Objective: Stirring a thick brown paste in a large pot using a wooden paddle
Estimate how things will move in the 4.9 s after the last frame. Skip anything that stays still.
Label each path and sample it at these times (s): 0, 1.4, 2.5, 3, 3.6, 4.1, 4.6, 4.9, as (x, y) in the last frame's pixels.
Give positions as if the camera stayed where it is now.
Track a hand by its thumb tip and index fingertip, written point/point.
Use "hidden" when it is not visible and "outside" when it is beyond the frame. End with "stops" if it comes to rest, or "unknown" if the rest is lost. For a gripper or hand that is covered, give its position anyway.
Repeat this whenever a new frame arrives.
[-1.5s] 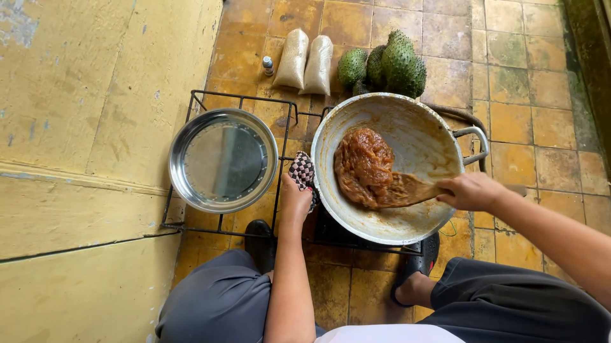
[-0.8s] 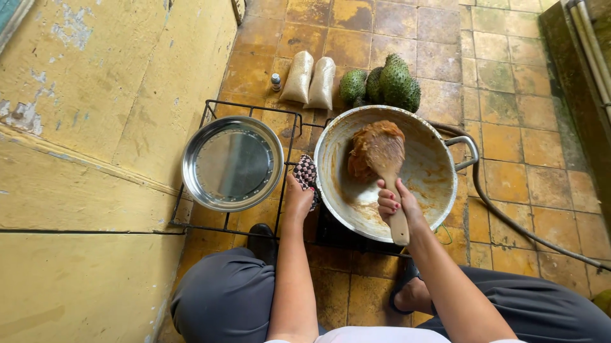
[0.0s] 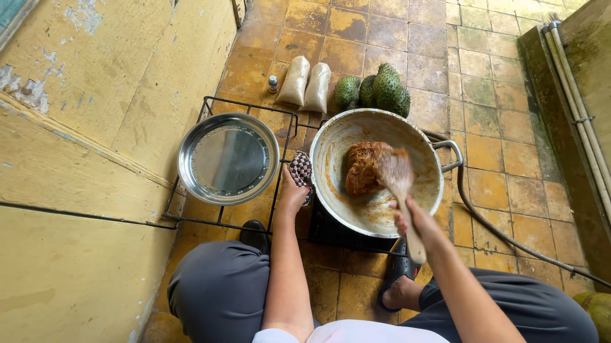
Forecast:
wooden paddle: (403, 203) (369, 161) (437, 217) (419, 183) (443, 179) (387, 188) (440, 177) (402, 179)
left hand: (305, 190)/(285, 165) (304, 189)/(294, 177) (303, 187)/(291, 171) (303, 189)/(293, 177) (302, 189)/(297, 179) (302, 189)/(295, 179) stops
right hand: (406, 197)/(388, 208) (368, 155)/(366, 171) (439, 220)/(434, 234) (417, 191)/(421, 188) (446, 177)/(450, 186) (390, 191)/(391, 186) (439, 179)/(443, 187) (401, 188)/(404, 183)

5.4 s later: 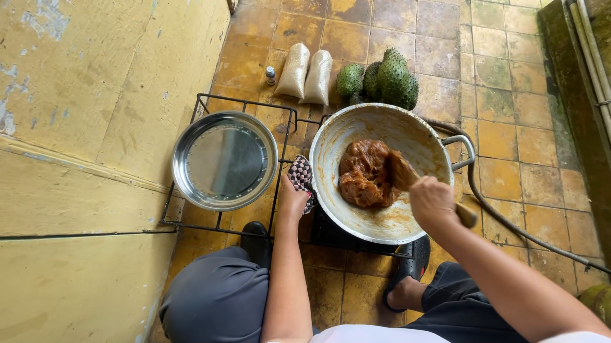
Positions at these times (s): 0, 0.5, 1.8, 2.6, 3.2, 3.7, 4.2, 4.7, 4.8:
wooden paddle: (425, 191) (478, 167) (365, 185) (445, 216) (425, 219) (485, 189) (371, 202) (404, 188) (415, 202)
right hand: (423, 195)/(426, 195) (485, 170)/(486, 183) (360, 172)/(354, 188) (447, 205)/(434, 210) (426, 217)/(414, 234) (490, 193)/(494, 205) (365, 206)/(374, 214) (409, 181)/(391, 184) (419, 195)/(402, 197)

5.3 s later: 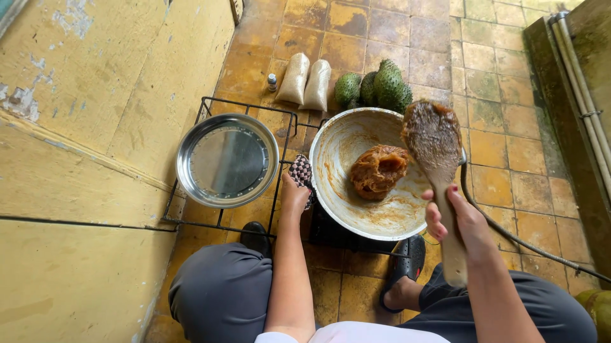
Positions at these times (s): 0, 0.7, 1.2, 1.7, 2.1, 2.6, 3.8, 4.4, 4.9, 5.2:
wooden paddle: (443, 191) (444, 216) (360, 199) (375, 182) (406, 199) (424, 231) (418, 184) (456, 177) (472, 169) (447, 180)
right hand: (451, 186)/(426, 194) (446, 219)/(457, 224) (358, 210)/(365, 211) (373, 172)/(365, 183) (404, 190)/(396, 209) (420, 219)/(413, 236) (420, 194)/(424, 180) (460, 181)/(462, 185) (481, 171)/(474, 172) (451, 186)/(457, 188)

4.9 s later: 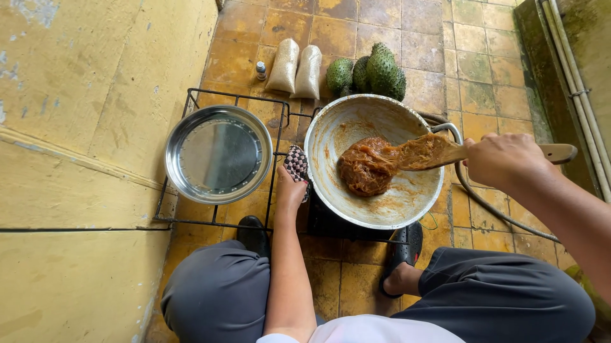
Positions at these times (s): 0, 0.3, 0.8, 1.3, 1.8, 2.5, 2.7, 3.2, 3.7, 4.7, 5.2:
wooden paddle: (473, 152) (445, 165) (451, 171) (454, 173) (455, 176) (440, 179) (459, 180) (439, 185) (418, 194) (371, 174) (406, 189)
right hand: (482, 154)/(474, 156) (449, 170)/(454, 172) (454, 175)/(456, 181) (455, 174)/(459, 179) (454, 177)/(455, 180) (436, 186)/(446, 188) (462, 188)/(466, 190) (444, 190)/(453, 197) (419, 196)/(420, 196) (369, 167)/(362, 176) (407, 185)/(397, 193)

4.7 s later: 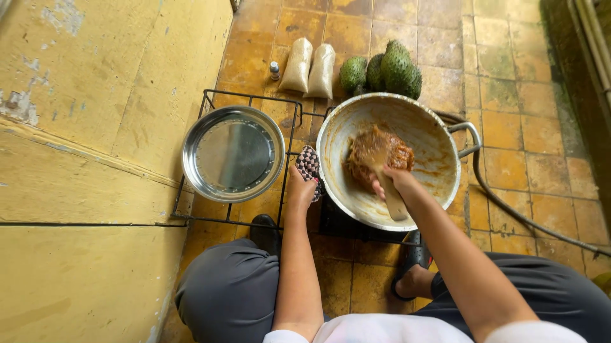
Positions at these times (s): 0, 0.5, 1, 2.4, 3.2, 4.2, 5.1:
wooden paddle: (383, 175) (419, 191) (456, 183) (415, 128) (487, 169) (495, 156) (375, 171)
right hand: (381, 169)/(374, 178) (421, 188)/(410, 195) (456, 190)/(460, 184) (422, 134)/(417, 126) (488, 174)/(490, 169) (509, 163)/(507, 170) (371, 159)/(359, 176)

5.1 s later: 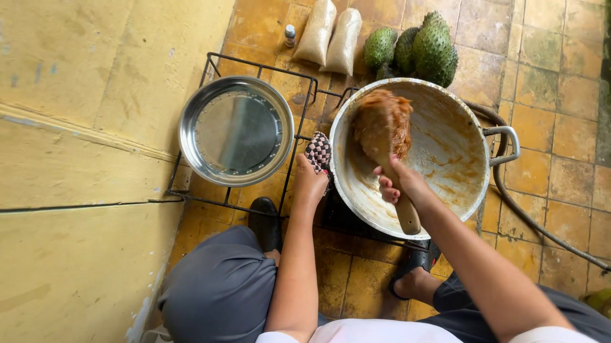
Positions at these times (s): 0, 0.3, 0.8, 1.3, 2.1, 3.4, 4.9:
wooden paddle: (394, 170) (437, 202) (500, 218) (481, 197) (444, 194) (494, 194) (483, 191)
right hand: (391, 157)/(375, 173) (443, 201)/(426, 202) (498, 227)/(471, 233) (478, 203)/(472, 186) (442, 193)/(440, 189) (491, 197)/(483, 183) (483, 191)/(477, 182)

